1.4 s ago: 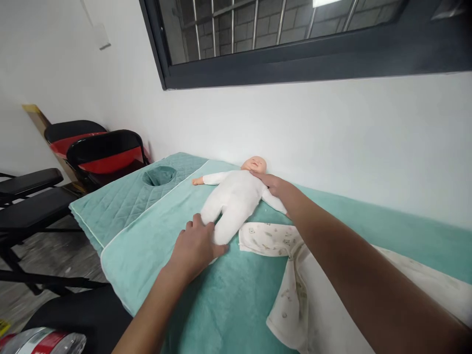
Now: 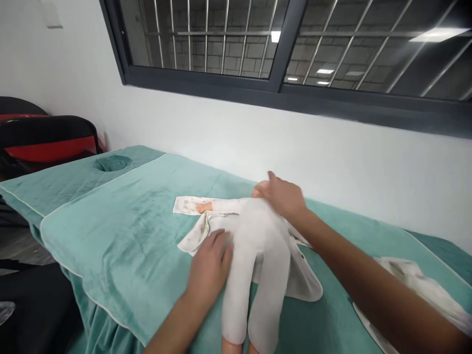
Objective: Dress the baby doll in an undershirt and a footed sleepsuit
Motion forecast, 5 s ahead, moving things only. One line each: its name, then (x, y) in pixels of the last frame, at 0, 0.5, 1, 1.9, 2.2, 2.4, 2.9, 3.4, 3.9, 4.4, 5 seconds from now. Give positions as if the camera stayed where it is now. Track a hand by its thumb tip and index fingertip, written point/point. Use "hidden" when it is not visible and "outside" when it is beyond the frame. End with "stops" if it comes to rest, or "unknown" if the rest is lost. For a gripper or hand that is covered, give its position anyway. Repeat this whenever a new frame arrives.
baby doll: (260, 232) (250, 232) (253, 231) (252, 238) (252, 238) (252, 235) (262, 232) (251, 232) (242, 233) stops
white printed baby undershirt: (229, 226) (224, 240) (220, 237) (214, 208) (216, 206) (217, 207) (227, 211) (232, 204) (277, 256) stops
left hand: (228, 246)/(230, 235) (217, 223)/(223, 214) (207, 204)/(208, 204) (229, 214)/(235, 215) (232, 215)/(236, 215) (232, 214)/(232, 210) (232, 215)/(231, 219) (230, 198)/(231, 202) (244, 198)/(244, 205) (221, 222)/(220, 222) (214, 217)/(214, 216)
right hand: (255, 189)/(266, 177) (220, 207)/(222, 207) (226, 204)/(224, 204) (234, 206)/(231, 205) (239, 200)/(232, 197) (236, 199)/(231, 198) (275, 200)/(283, 213) (269, 198)/(263, 207) (254, 201)/(251, 212) (256, 202)/(248, 208) (255, 201)/(247, 208)

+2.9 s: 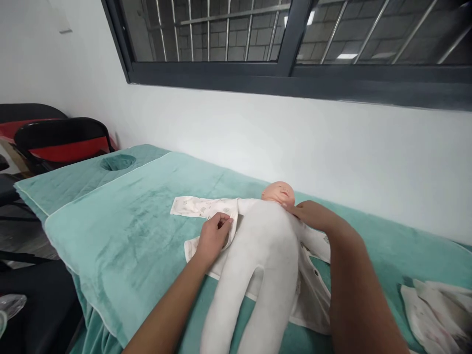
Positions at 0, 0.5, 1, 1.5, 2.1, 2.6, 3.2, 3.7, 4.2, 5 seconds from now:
baby doll: (265, 241) (252, 241) (241, 241) (242, 241) (242, 241) (242, 241) (242, 241) (242, 241) (242, 241) (233, 228)
white printed baby undershirt: (227, 214) (232, 207) (282, 275) (283, 273) (284, 274) (282, 270) (245, 241) (242, 217) (240, 216) (278, 269)
left hand: (231, 220)/(231, 224) (229, 200)/(230, 205) (243, 202)/(243, 210) (218, 229)/(217, 227) (210, 222)/(211, 220) (214, 224)/(214, 228) (244, 219)/(248, 223) (256, 240)/(261, 244) (262, 239)/(266, 244) (282, 229)/(286, 233)
right hand: (282, 204)/(293, 218) (275, 201)/(268, 211) (256, 204)/(254, 216) (259, 205)/(251, 211) (258, 205)/(250, 211) (258, 205)/(250, 209) (258, 205)/(250, 210) (256, 202)/(248, 208) (253, 202)/(246, 210) (301, 233)/(320, 249)

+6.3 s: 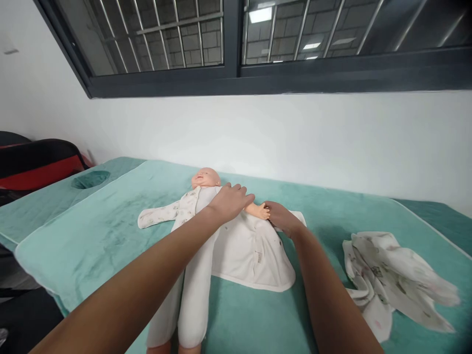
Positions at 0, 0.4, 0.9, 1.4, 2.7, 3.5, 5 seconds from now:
baby doll: (198, 211) (195, 210) (200, 215) (203, 233) (197, 230) stops
white printed baby undershirt: (243, 246) (242, 243) (248, 235) (225, 225) (205, 213) (26, 269) (26, 269)
white printed sleepsuit pants: (392, 280) (392, 280) (392, 280) (392, 280) (392, 280) (360, 275) outside
left hand: (235, 201)/(242, 203) (232, 200)/(241, 201) (243, 206)/(245, 200) (224, 189)/(226, 188) (203, 192)/(203, 189) (182, 206)/(186, 205) (99, 292)/(141, 262)
right hand: (260, 215)/(257, 215) (261, 207)/(260, 212) (260, 191)/(252, 196) (223, 218)/(222, 196) (211, 230)/(213, 239) (330, 271)/(339, 281) (161, 303)/(166, 296)

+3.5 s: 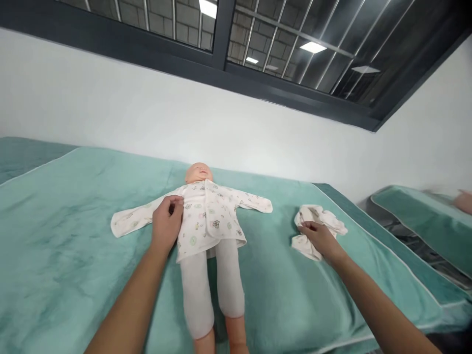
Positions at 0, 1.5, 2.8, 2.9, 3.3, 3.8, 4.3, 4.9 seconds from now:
white printed sleepsuit pants: (317, 228) (217, 338) outside outside outside outside outside (313, 345)
left hand: (180, 202)/(182, 200) (210, 294)/(218, 255) (272, 281)/(246, 252) outside/(287, 275) (272, 192)/(227, 216) (261, 206)/(250, 214) (319, 273)/(297, 252) (327, 286)/(298, 290)
right hand: (302, 230)/(307, 235) (264, 278)/(246, 277) unknown

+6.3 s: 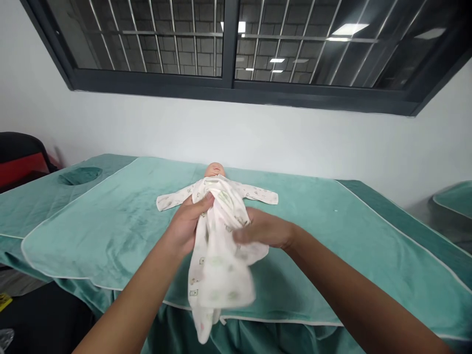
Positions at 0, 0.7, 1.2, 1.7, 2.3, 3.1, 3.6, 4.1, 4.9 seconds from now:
white printed sleepsuit pants: (221, 251) (224, 300) (227, 317) (228, 291) (224, 257) (211, 241) (200, 240) (207, 253) (217, 250)
left hand: (220, 196)/(226, 189) (226, 276)/(234, 262) (232, 295)/(234, 269) (238, 257)/(238, 254) (237, 222)/(232, 223) (206, 206)/(203, 218) (200, 204)/(198, 214) (210, 218)/(213, 219) (211, 230)/(217, 235)
right hand: (232, 229)/(215, 223) (238, 288)/(221, 273) (240, 292)/(234, 288) (246, 263)/(239, 258) (244, 227)/(243, 226) (230, 220)/(223, 216) (207, 229)/(205, 226) (214, 210)/(213, 218) (216, 230)/(206, 227)

